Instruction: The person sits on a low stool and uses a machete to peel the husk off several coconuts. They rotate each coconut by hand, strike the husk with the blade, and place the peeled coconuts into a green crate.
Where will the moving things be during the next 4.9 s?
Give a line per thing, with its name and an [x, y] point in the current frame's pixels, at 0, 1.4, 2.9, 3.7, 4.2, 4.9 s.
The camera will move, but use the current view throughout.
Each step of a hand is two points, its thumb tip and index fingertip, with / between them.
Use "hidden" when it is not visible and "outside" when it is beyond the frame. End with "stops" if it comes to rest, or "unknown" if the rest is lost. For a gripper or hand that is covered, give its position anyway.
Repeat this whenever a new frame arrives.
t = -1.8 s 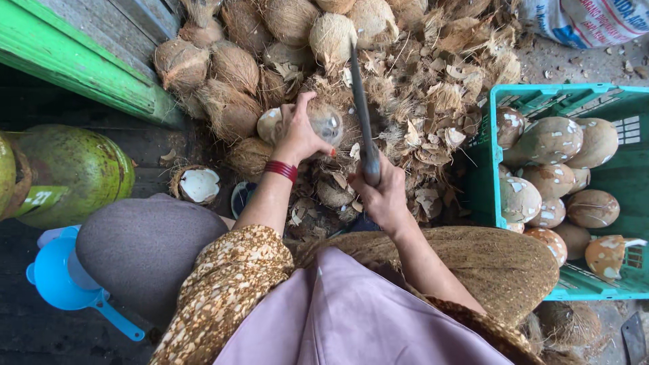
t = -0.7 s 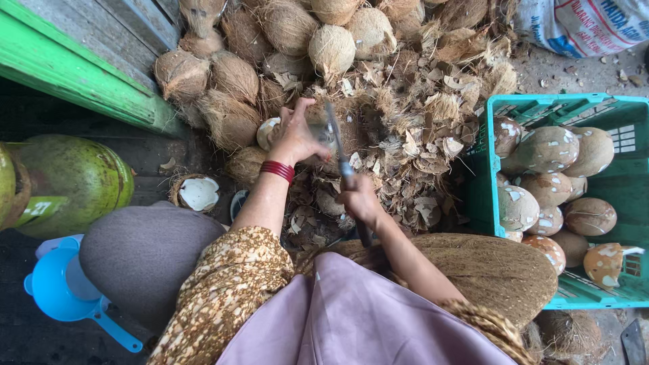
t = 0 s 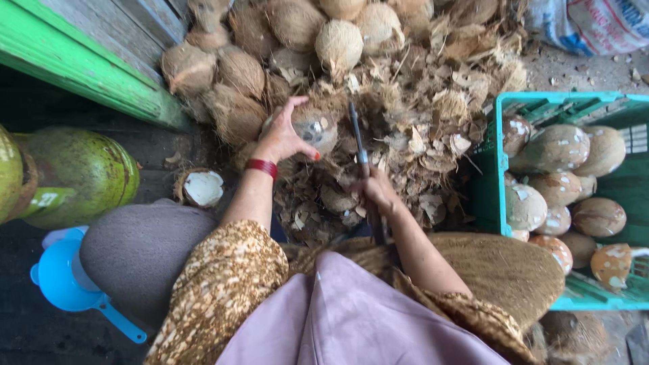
machete with wooden handle: [363, 159] [381, 140] [364, 153] [384, 141] [379, 147] [370, 149]
brown coconut with white nicks: [309, 131] [322, 127] [313, 128] [318, 132] [313, 134] [324, 127]
left hand: [317, 158]/[306, 99] [329, 157]/[318, 97] [323, 162]/[310, 99] [321, 164]/[319, 106] [317, 168]/[312, 109] [328, 158]/[320, 100]
right hand: [353, 186]/[358, 181] [363, 185]/[369, 183] [353, 183]/[359, 179] [354, 183]/[363, 182] [348, 188]/[355, 186] [360, 169]/[364, 166]

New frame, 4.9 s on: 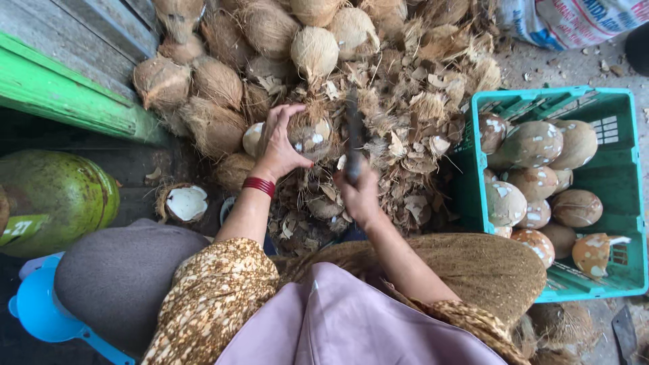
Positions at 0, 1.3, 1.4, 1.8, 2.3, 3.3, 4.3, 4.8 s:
machete with wooden handle: [353, 154] [345, 160] [347, 152] [363, 167] [342, 168] [343, 154] [349, 167] [355, 161]
brown coconut with white nicks: [306, 134] [297, 130] [304, 131] [304, 131] [298, 137] [303, 125] [289, 126] [300, 129]
left hand: [312, 164]/[300, 108] [312, 158]/[279, 107] [319, 161]/[289, 106] [318, 158]/[292, 106] [310, 162]/[299, 115] [316, 157]/[295, 103] [310, 151]/[273, 103] [319, 157]/[291, 106]
right hand: [345, 174]/[348, 171] [337, 190]/[341, 184] [341, 186]/[348, 180] [342, 188]/[351, 185] [335, 193]/[335, 187] [337, 192]/[343, 183] [336, 188]/[340, 180] [340, 185]/[339, 177]

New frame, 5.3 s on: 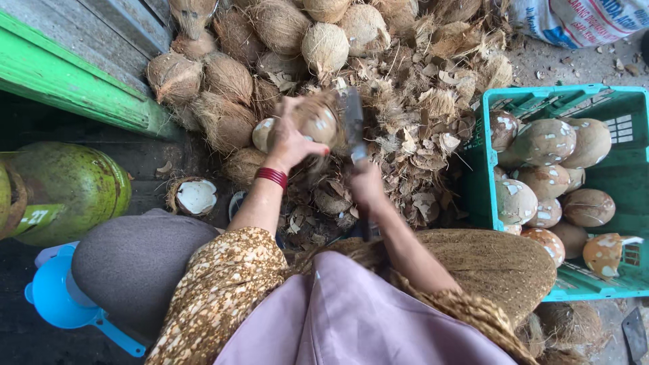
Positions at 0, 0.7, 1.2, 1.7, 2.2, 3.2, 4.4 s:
machete with wooden handle: [358, 154] [371, 154] [358, 164] [343, 159] [351, 155] [357, 145] [351, 153]
left hand: [327, 152]/[306, 99] [327, 160]/[315, 106] [321, 158]/[294, 112] [330, 159]/[307, 101] [330, 156]/[300, 101] [327, 154]/[294, 103] [329, 151]/[296, 108]
right hand: [348, 178]/[352, 172] [359, 183]/[367, 178] [347, 189]/[350, 180] [344, 185]/[344, 179] [339, 184]/[346, 182] [346, 184]/[354, 181] [340, 184]/[348, 180]

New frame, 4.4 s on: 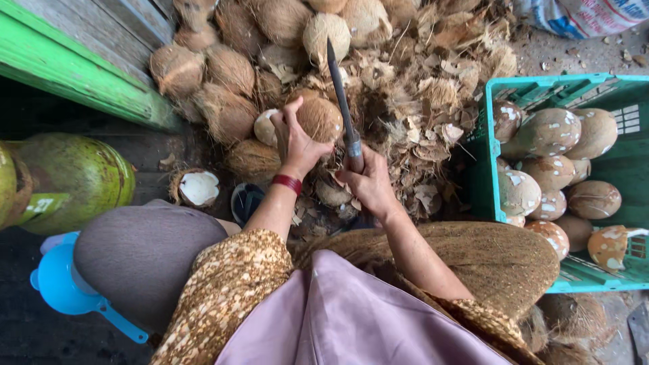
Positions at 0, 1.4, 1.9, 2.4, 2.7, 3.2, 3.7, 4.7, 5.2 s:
machete with wooden handle: [353, 144] [384, 138] [369, 150] [380, 146] [354, 152] [380, 134] [365, 137] [357, 163] [356, 155]
left hand: [330, 143]/[298, 100] [335, 158]/[311, 115] [334, 155]/[316, 102] [328, 143]/[313, 89] [336, 137]/[309, 98] [336, 144]/[313, 102] [335, 150]/[312, 103] [323, 155]/[305, 105] [319, 151]/[304, 89]
right hand: [341, 175]/[349, 171] [366, 174]/[375, 172] [358, 184]/[365, 174] [367, 174]/[375, 167] [349, 173]/[351, 169] [354, 162]/[361, 162] [353, 172]/[358, 164] [341, 184]/[346, 180] [344, 178]/[348, 171]

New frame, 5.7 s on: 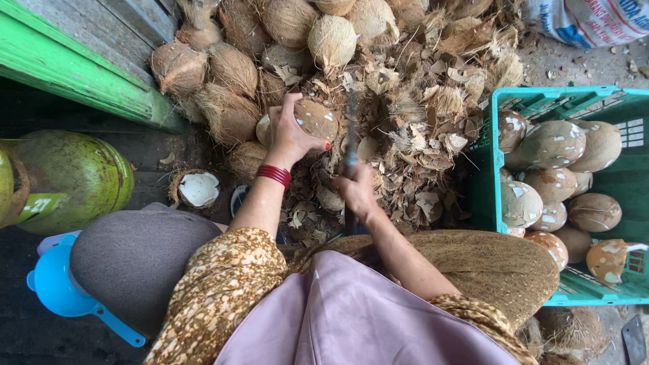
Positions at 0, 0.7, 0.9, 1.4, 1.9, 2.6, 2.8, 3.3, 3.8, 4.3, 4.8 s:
machete with wooden handle: [350, 158] [347, 165] [345, 151] [387, 146] [361, 159] [366, 166] [361, 163] [391, 151] [378, 157] [380, 155] [360, 164]
brown coconut with white nicks: [311, 125] [309, 127] [305, 121] [334, 133] [326, 129] [306, 127] [307, 124] [302, 127] [298, 123] [299, 122] [313, 127]
left hand: [325, 148]/[299, 97] [329, 147]/[290, 107] [330, 140]/[284, 102] [334, 158]/[331, 99] [337, 158]/[323, 96] [309, 160]/[288, 96] [327, 141]/[285, 99] [299, 127]/[288, 109] [287, 121]/[292, 112] [288, 116]/[284, 109] [330, 152]/[307, 101]
right hand: [339, 179]/[343, 172] [330, 184]/[334, 179] [339, 181]/[345, 176] [366, 186]/[376, 183] [355, 192]/[360, 187] [356, 191]/[364, 183] [355, 189]/[360, 182] [378, 176]/[384, 173] [369, 183]/[373, 181] [370, 181]/[374, 179] [352, 189]/[356, 186]

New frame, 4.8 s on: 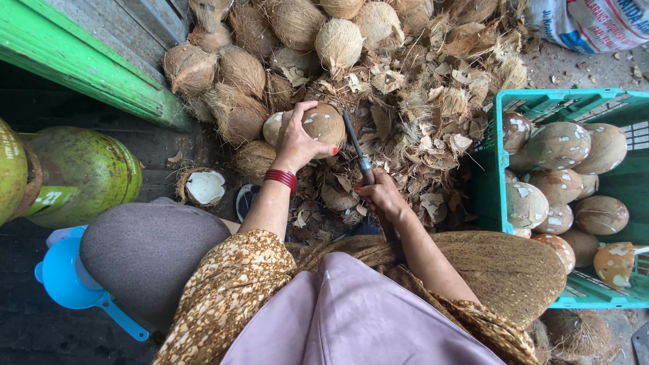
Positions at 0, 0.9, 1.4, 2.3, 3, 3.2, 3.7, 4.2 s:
left hand: [335, 153]/[313, 103] [332, 150]/[301, 98] [335, 163]/[320, 103] [337, 141]/[314, 100] [347, 153]/[333, 106] [347, 151]/[329, 107] [335, 150]/[312, 106] [344, 160]/[338, 116]
right hand: [357, 190]/[361, 187] [356, 182]/[359, 180] [356, 185]/[363, 184] [344, 189]/[349, 186] [343, 185]/[350, 182] [356, 186]/[363, 178] [348, 193]/[355, 191] [349, 190]/[356, 180]

